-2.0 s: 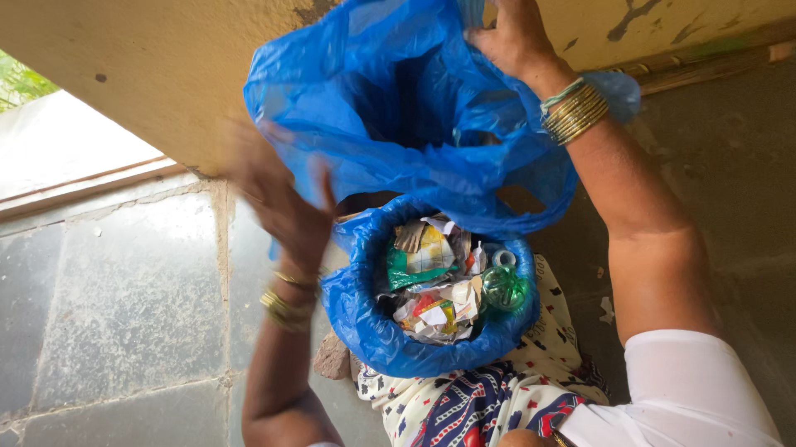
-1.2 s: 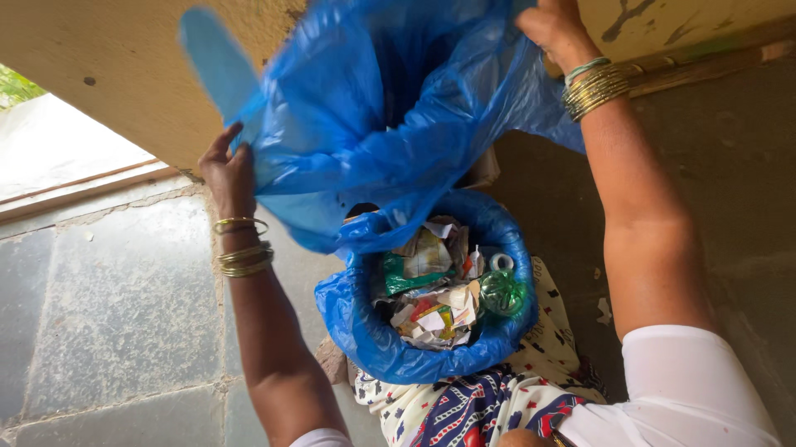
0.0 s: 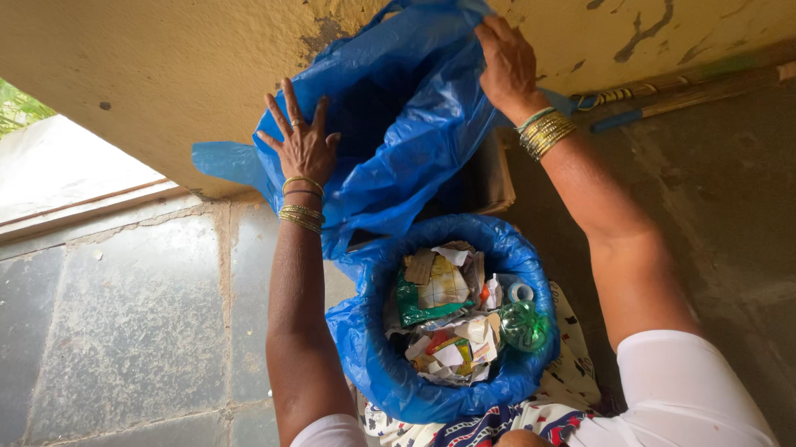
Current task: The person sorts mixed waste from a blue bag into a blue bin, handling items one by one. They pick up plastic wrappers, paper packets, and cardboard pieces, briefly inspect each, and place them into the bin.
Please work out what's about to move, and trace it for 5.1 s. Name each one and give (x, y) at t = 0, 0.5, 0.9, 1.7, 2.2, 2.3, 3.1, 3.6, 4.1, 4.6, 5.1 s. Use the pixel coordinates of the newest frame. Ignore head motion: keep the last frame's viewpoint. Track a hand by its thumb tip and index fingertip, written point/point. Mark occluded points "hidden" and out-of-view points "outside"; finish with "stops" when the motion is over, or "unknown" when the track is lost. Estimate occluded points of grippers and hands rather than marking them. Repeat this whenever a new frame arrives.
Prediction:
large blue plastic bin liner: (386, 124) (393, 125) (385, 119) (392, 133) (392, 137) (390, 139) (387, 141) (392, 138) (398, 140) stops
left hand: (339, 140)/(324, 98) (310, 114)/(289, 103) (276, 103)/(271, 117) (292, 159)/(287, 149) (382, 220)/(373, 199) (377, 219)/(376, 210) (400, 218)/(395, 223) (412, 245)/(423, 234) (413, 251)/(418, 232) (389, 257)/(390, 249) (338, 213)/(332, 212)
right hand: (492, 56)/(481, 29) (492, 64)/(470, 24) (490, 56)/(475, 10) (495, 88)/(486, 51) (449, 232)/(451, 220) (448, 223)/(448, 218) (457, 244)/(455, 236) (462, 222)/(452, 224) (479, 201)/(473, 203) (501, 235)/(495, 218) (497, 241)/(492, 223)

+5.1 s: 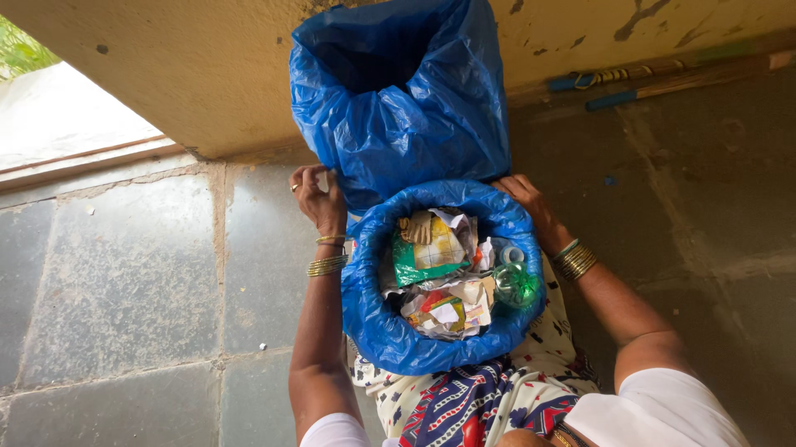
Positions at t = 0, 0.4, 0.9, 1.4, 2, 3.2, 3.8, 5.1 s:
large blue plastic bin liner: (398, 99) (395, 104) (402, 103) (403, 98) (397, 84) (393, 75) (397, 68) (368, 123)
left hand: (331, 171)/(324, 170) (304, 194)/(314, 191) (330, 207)/(327, 211) (349, 198)/(343, 201) (393, 161)/(392, 137) (399, 156)/(381, 141) (402, 169)/(404, 157) (410, 290)/(404, 273)
right hand: (493, 207)/(489, 188) (489, 204)/(487, 188) (500, 181)/(502, 182) (499, 176)/(497, 181) (478, 133)/(472, 128) (440, 126)/(438, 123) (417, 94)/(406, 90) (434, 276)/(421, 262)

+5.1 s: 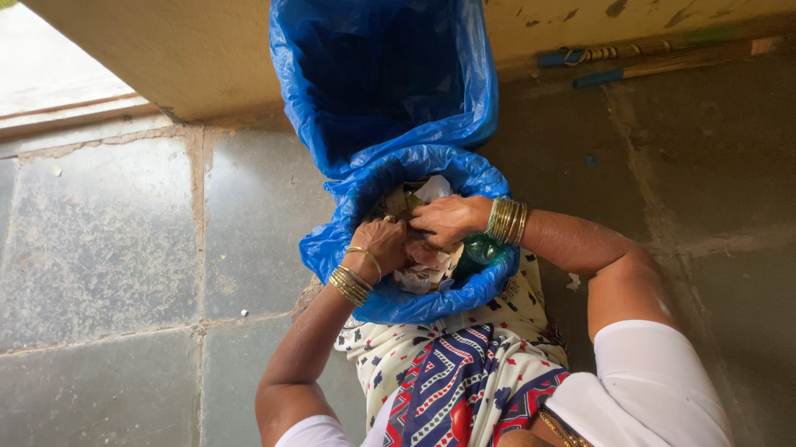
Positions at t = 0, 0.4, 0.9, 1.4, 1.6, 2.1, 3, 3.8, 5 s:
small pink plastic bag: (420, 251) (427, 170) (406, 142) (371, 73) (364, 81) (393, 52) (389, 67) (402, 109) (402, 109)
green and yellow foil food packet: (404, 204) (404, 204) (404, 204) (404, 204) (404, 204) (404, 204) (404, 204) (409, 220) (403, 61)
left hand: (404, 257)/(397, 240) (375, 190)/(380, 162) (387, 134)/(397, 128) (350, 70)/(352, 74) (339, 69)/(346, 71) (343, 70)/(361, 77) (355, 74)/(355, 83) (368, 90)/(372, 89) (370, 78)/(375, 78)
right hand: (428, 243)/(415, 230) (440, 175)/(437, 175) (426, 127)/(413, 158) (387, 69)/(393, 24) (390, 92)/(375, 25) (412, 52)/(401, 55) (415, 61)/(407, 60) (433, 225)/(413, 207) (443, 47)/(435, 36)

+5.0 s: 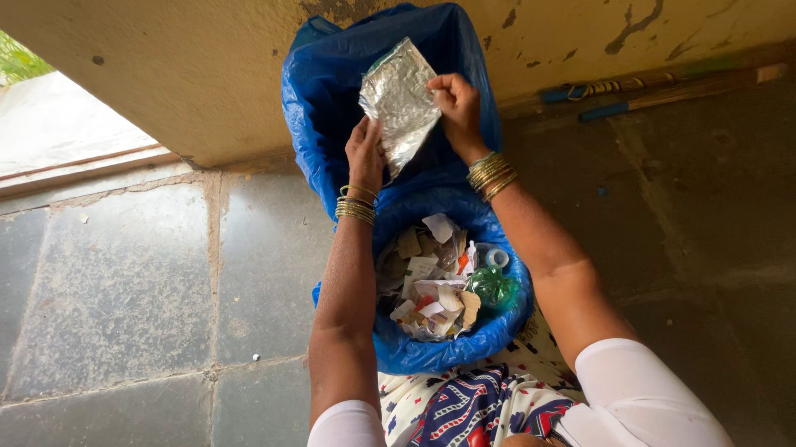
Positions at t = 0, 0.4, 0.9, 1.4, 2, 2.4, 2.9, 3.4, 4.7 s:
green and yellow foil food packet: (400, 106) (391, 116) (407, 89) (400, 107) (402, 121) (375, 121) (389, 107) (415, 108) hidden
white paper scrap: (439, 227) (439, 227) (439, 227) (439, 227) (439, 227) (439, 227) (439, 227) (439, 227) (403, 131)
left hand: (371, 121)/(375, 120) (363, 126)/(349, 114) (343, 124)/(358, 123) (387, 130)/(384, 130) (378, 126)/(371, 124) (346, 122)/(338, 112) (345, 124)/(336, 121) (346, 126)/(323, 116) (375, 119)/(400, 128)
right hand: (438, 89)/(431, 80) (433, 118)/(415, 82) (415, 120)/(414, 112) (417, 108)/(417, 121) (420, 115)/(422, 123) (408, 137)/(413, 131) (442, 101)/(442, 93) (459, 92)/(454, 79) (408, 122)/(415, 121)

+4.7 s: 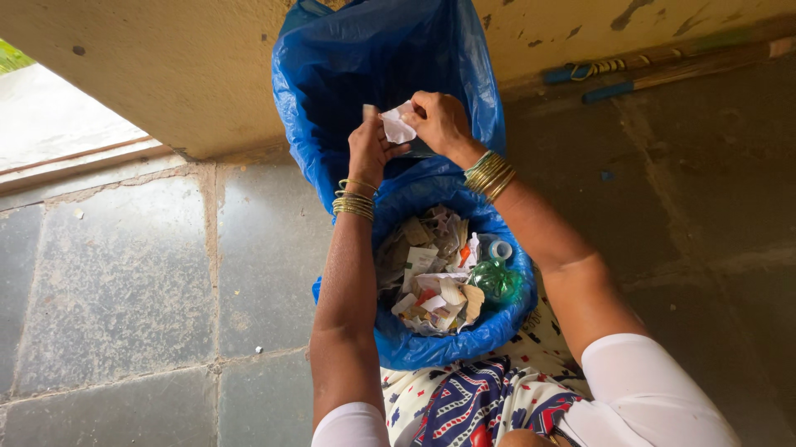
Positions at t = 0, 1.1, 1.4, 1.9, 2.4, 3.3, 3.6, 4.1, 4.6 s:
white paper scrap: (398, 124) (404, 119) (404, 125) (425, 118) stops
small brown cardboard piece: (415, 232) (415, 232) (415, 232) (415, 232) (400, 221) (411, 122) (409, 122) (419, 127) (430, 133)
left hand: (368, 112)/(395, 120) (377, 112)/(381, 109) (394, 122)/(391, 128) (367, 126)/(368, 122) (382, 126)/(386, 126) (400, 134)/(402, 130) (394, 136)/(395, 128) (371, 130)/(371, 123) (374, 127)/(379, 124)
right hand: (403, 114)/(411, 113) (409, 109)/(411, 113) (412, 111)/(415, 116) (401, 164)/(394, 167) (406, 216)/(398, 218) (419, 114)/(420, 110) (419, 114)/(421, 112) (444, 117)/(427, 109) (418, 252)/(397, 254)

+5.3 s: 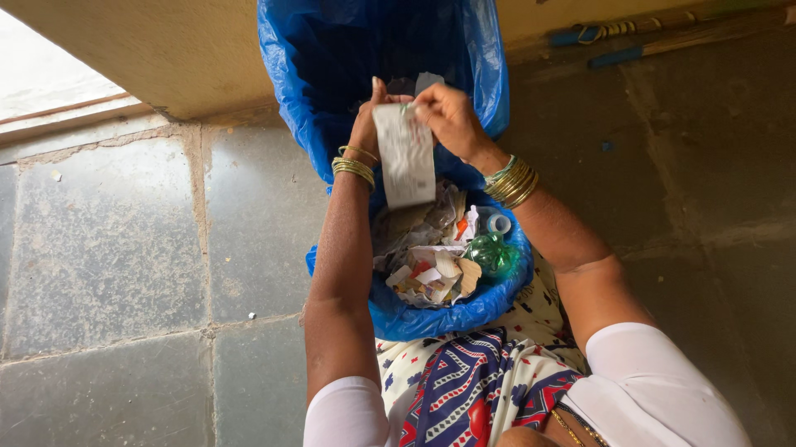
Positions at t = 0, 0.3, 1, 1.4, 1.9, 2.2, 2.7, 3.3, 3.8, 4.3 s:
white packet with green and red print: (405, 153) (429, 117) (411, 109) (397, 97) (422, 41) (402, 54) stops
clear silvery plastic pouch: hidden hidden hidden hidden (416, 230) (416, 230) (408, 222) (405, 92) (390, 95) (402, 77)
left hand: (374, 78)/(407, 98) (417, 109)/(420, 112) (379, 80)/(397, 101) (391, 85)/(393, 85) (330, 82)/(358, 86) (331, 84)/(358, 87) (340, 82)/(377, 88) (376, 86)/(377, 81) (368, 90)/(350, 77) (362, 80)/(363, 83)
right hand: (418, 108)/(415, 107) (456, 80)/(447, 73) (430, 89)/(428, 92) (418, 102)/(419, 91) (440, 72)/(435, 57) (399, 177)/(397, 176) (409, 204)/(408, 205) (432, 65)/(409, 50) (415, 94)/(400, 75) (435, 67)/(426, 66)

